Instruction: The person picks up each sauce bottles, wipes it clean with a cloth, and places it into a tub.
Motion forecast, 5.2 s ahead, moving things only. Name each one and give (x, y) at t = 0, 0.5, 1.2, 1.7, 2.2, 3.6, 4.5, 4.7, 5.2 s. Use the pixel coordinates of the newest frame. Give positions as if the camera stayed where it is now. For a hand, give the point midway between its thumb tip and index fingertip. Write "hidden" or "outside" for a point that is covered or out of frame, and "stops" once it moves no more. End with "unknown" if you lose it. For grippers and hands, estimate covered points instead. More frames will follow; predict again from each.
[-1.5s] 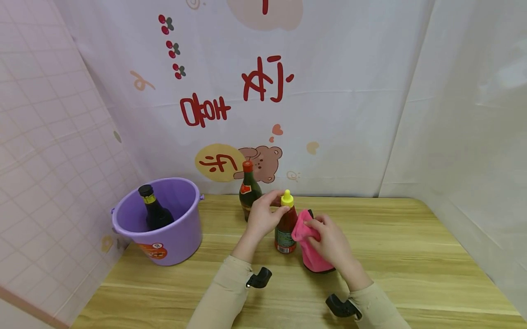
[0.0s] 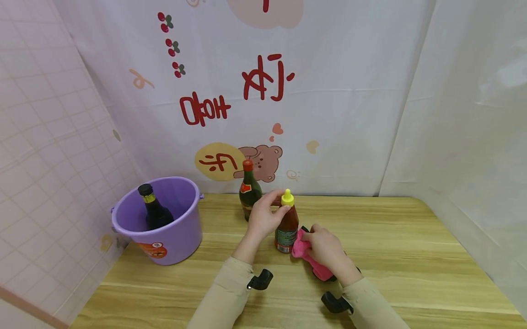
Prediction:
pink cloth with black trim: (311, 257) (316, 256) (326, 244) (328, 240) (319, 225) (309, 226) (311, 241) (312, 244) (312, 249)
right hand: (305, 248) (310, 246) (321, 234) (323, 228) (316, 213) (303, 213) (307, 229) (305, 232) (305, 237)

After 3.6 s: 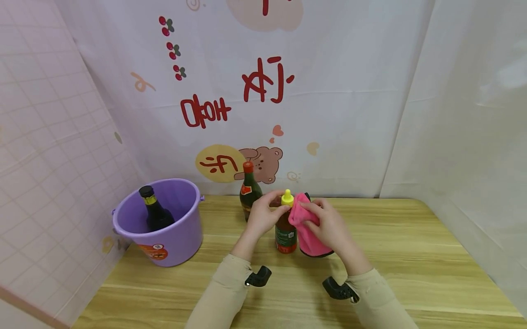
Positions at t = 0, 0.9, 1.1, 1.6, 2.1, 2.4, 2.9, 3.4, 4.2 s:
pink cloth with black trim: (309, 227) (311, 242) (312, 245) (313, 250) (313, 254) (314, 256) (321, 238) (312, 225) (308, 229)
right hand: (304, 215) (307, 230) (306, 233) (306, 238) (306, 244) (305, 245) (313, 225) (306, 212) (303, 217)

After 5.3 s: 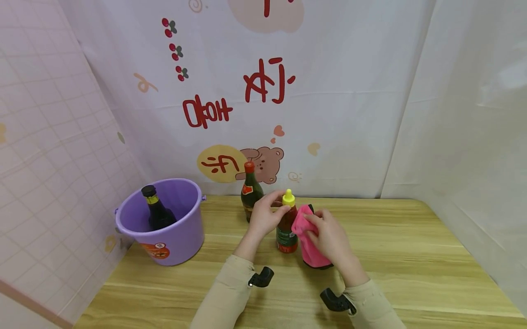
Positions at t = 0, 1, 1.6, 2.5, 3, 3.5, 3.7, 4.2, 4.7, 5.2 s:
pink cloth with black trim: (310, 239) (311, 245) (312, 250) (313, 256) (321, 253) (336, 233) (340, 229) (342, 229) stops
right hand: (306, 225) (307, 232) (307, 237) (307, 246) (314, 241) (332, 221) (338, 217) (341, 217) stops

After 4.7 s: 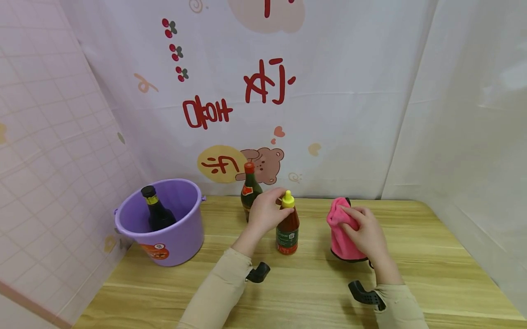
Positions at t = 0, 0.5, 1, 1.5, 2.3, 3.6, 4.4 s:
red sauce bottle with yellow cap: (287, 227) (282, 224) (251, 198) (212, 171) (178, 172) (185, 197) (183, 202)
left hand: (293, 203) (284, 200) (250, 173) (204, 141) (168, 144) (176, 179) (176, 188)

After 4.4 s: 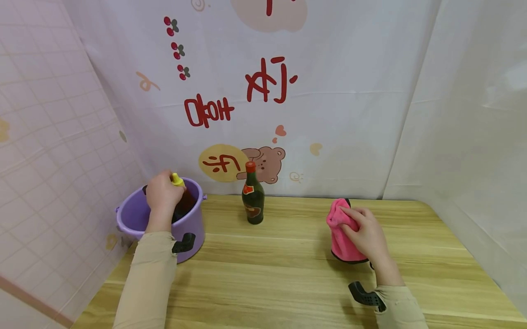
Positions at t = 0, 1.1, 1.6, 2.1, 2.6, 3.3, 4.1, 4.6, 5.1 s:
dark green bottle with red cap: (253, 195) (253, 195) (253, 195) (253, 195) (253, 195) (256, 194) (259, 199) (276, 210) (290, 217)
left hand: (177, 187) (186, 170) (201, 166) (228, 168) (245, 168) (253, 168) (259, 174) (277, 183) (294, 191)

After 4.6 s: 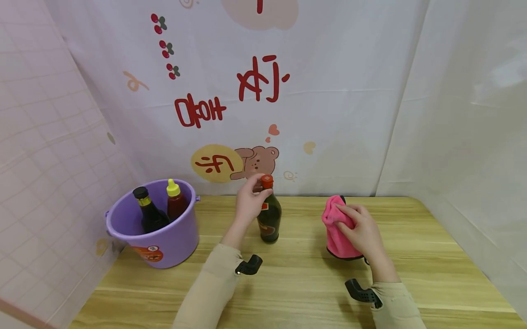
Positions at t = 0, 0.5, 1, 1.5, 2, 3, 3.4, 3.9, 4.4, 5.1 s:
pink cloth with black trim: (339, 228) (339, 228) (336, 228) (332, 228) (322, 221) (310, 219) (312, 228) (314, 236) (315, 241) (314, 250)
dark green bottle with red cap: (269, 212) (283, 220) stops
left hand: (271, 184) (288, 191) stops
right hand: (339, 216) (337, 216) (334, 217) (331, 217) (319, 209) (304, 210) (306, 219) (310, 227) (310, 233) (307, 241)

